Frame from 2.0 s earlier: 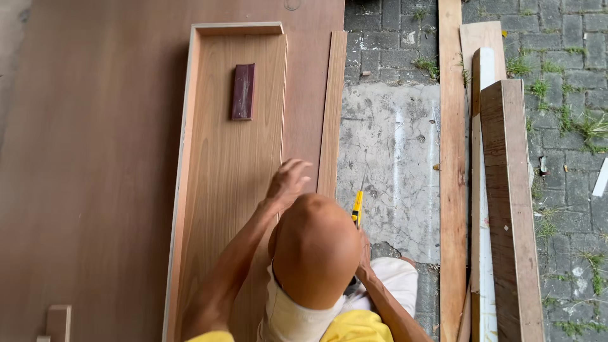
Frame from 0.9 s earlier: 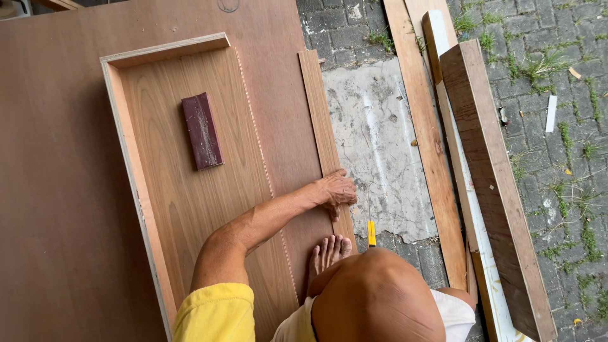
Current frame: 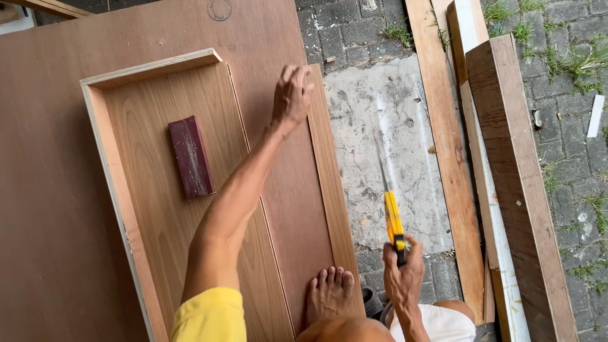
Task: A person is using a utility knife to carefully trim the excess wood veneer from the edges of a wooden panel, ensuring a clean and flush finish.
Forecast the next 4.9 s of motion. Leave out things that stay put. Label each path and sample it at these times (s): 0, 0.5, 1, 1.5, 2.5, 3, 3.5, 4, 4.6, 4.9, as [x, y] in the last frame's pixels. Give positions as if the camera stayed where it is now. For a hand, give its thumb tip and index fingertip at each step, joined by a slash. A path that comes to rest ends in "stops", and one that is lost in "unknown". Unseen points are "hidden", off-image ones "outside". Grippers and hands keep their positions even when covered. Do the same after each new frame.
yellow-handled hand saw: [393, 217] [361, 183] [336, 131] [331, 126] [333, 125] [331, 121] [330, 124] [324, 102] [330, 128] [323, 103]
long narrow wood veneer strip: [333, 195] [331, 190] stops
left hand: [308, 80]/[310, 75] [306, 78]/[305, 65] [309, 61]/[309, 64] [312, 61]/[304, 63] [310, 62]/[304, 67] [310, 62]/[303, 68] [307, 62]/[304, 67] [307, 63]/[304, 69] [309, 64]/[306, 69] [308, 79]/[307, 73]
right hand: [389, 245]/[396, 241] [357, 212]/[365, 196] [340, 159]/[344, 143] [335, 152]/[339, 138] [339, 148]/[339, 137] [336, 147]/[337, 134] [336, 145]/[334, 135] [330, 127]/[326, 125] [332, 149]/[333, 142] [327, 126]/[327, 117]

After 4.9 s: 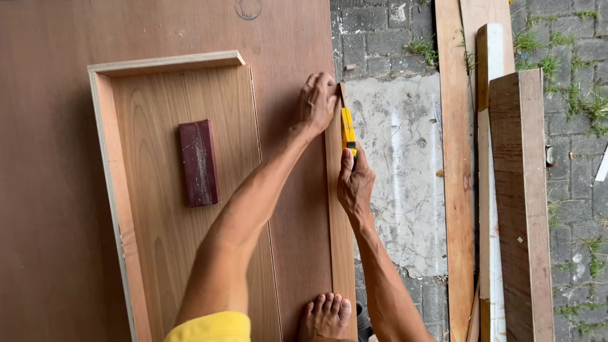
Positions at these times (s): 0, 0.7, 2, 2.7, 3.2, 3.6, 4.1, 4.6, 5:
yellow-handled hand saw: [348, 127] [349, 128] [352, 175] [350, 157] [356, 186] [355, 192] [354, 197] [351, 176] [355, 211]
left hand: [332, 96]/[332, 89] [333, 152]/[332, 94] [334, 149]/[332, 93] [338, 147]/[334, 92] [339, 149]/[334, 91] [339, 149]/[334, 91] [340, 149]/[334, 91] [339, 152]/[338, 94] [339, 159]/[345, 99]
right hand: [348, 152]/[349, 142] [351, 157]/[350, 149] [352, 199]/[352, 186] [352, 183]/[347, 180] [355, 212]/[352, 202] [355, 218]/[351, 208] [355, 224]/[351, 217] [351, 203]/[353, 188] [354, 238]/[353, 227]

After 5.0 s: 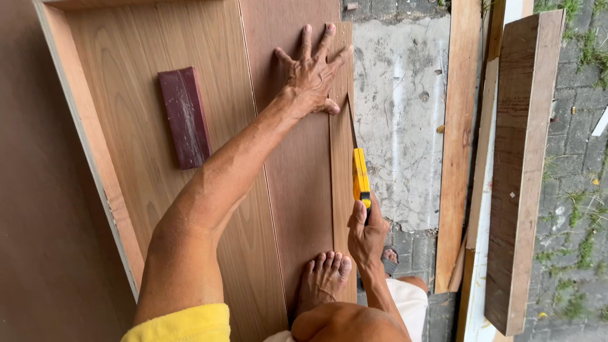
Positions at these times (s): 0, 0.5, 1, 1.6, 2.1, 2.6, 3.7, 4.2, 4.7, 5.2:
yellow-handled hand saw: [360, 173] [361, 174] [359, 153] [358, 164] [361, 195] [362, 214] [355, 174] [355, 118] [357, 123] [354, 110]
long narrow wood veneer strip: [342, 166] [341, 167] [341, 170] [341, 171] [342, 170] [342, 169] [340, 171] [340, 150] [340, 147] [338, 145]
left hand: [341, 117]/[351, 46] [342, 117]/[351, 54] [340, 126]/[352, 57] [340, 127]/[350, 58] [343, 129]/[352, 63] [340, 129]/[353, 62] [337, 144]/[351, 88] [346, 133]/[348, 59] stops
right hand: [359, 202]/[357, 190] [362, 200]/[358, 190] [359, 183]/[352, 182] [359, 196]/[351, 196] [361, 221]/[357, 213] [363, 237]/[361, 224] [355, 200]/[356, 185] [356, 145]/[352, 135] [358, 155]/[351, 160] [356, 144]/[349, 152]

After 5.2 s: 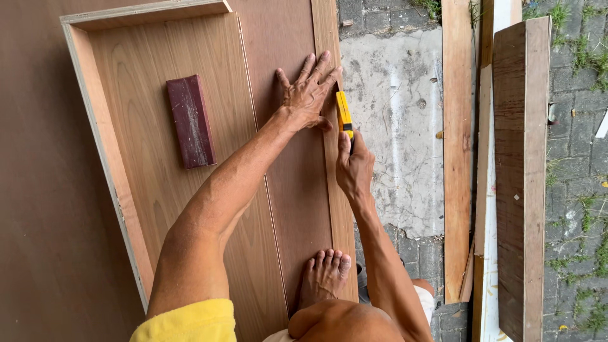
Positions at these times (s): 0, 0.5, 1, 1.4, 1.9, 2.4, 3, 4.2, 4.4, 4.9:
yellow-handled hand saw: [344, 111] [345, 132] [343, 125] [347, 128] [347, 121] [347, 129] [356, 197] [352, 180] [358, 210] [359, 217]
long narrow wood veneer strip: [333, 147] [333, 152] [331, 154] [336, 159] [334, 152] [334, 151] [337, 157] [337, 162] [339, 163] [338, 170]
right hand: [347, 142]/[342, 151] [348, 160]/[345, 171] [343, 150]/[342, 142] [348, 152]/[345, 149] [349, 151]/[343, 158] [349, 160]/[343, 165] [356, 219]/[350, 219] [355, 209]/[348, 211] [359, 237]/[359, 228] [361, 245]/[358, 238]

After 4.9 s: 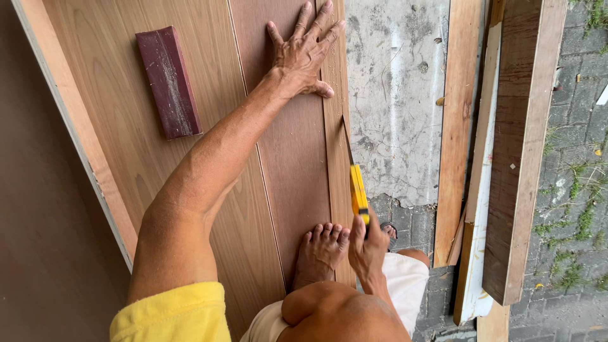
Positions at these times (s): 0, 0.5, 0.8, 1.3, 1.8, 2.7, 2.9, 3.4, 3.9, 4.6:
yellow-handled hand saw: [358, 189] [357, 194] [352, 159] [352, 103] [357, 153] [356, 155] [352, 127] [357, 157] [359, 188] [353, 153]
left hand: [338, 105]/[343, 25] [339, 104]/[342, 22] [331, 145]/[347, 78] [338, 109]/[347, 28] [340, 112]/[346, 31] [343, 110]/[346, 29] [336, 109]/[344, 29] [339, 110]/[345, 30] [341, 111]/[345, 29] [343, 115]/[346, 42]
right hand: [361, 218]/[357, 211] [359, 221]/[355, 214] [352, 184]/[352, 170] [354, 135]/[351, 124] [359, 179]/[353, 173] [357, 182]/[350, 182] [355, 163]/[348, 162] [358, 186]/[351, 185] [360, 212]/[354, 211] [354, 179]/[351, 172]

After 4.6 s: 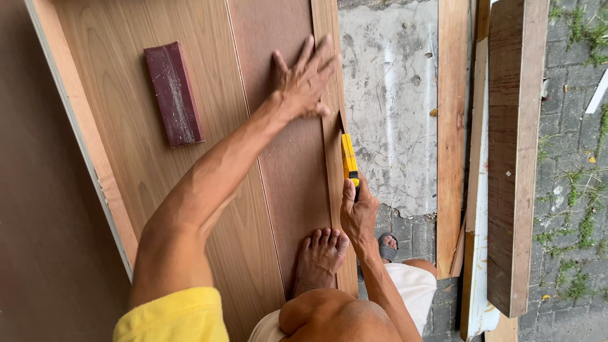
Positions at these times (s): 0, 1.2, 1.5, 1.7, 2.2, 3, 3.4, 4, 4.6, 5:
yellow-handled hand saw: [349, 156] [346, 100] [354, 149] [345, 93] [346, 113] [347, 117] [351, 140] [347, 104] [349, 114] [345, 106]
long narrow wood veneer strip: [333, 143] [333, 130] [335, 132] [332, 130] [333, 134] stops
left hand: [339, 121]/[340, 52] [330, 107]/[337, 30] [336, 104]/[337, 29] [329, 106]/[337, 30] [329, 107]/[336, 29] [332, 107]/[336, 29] [332, 103]/[338, 33] [338, 117]/[339, 41] [337, 119]/[338, 44] [329, 115]/[337, 43]
right hand: [350, 181]/[347, 175] [350, 134]/[344, 137] [354, 172]/[350, 170] [349, 126]/[342, 132] [350, 145]/[343, 149] [349, 151]/[343, 156] [352, 172]/[347, 170] [348, 130]/[343, 133] [353, 144]/[346, 152] [349, 138]/[343, 140]

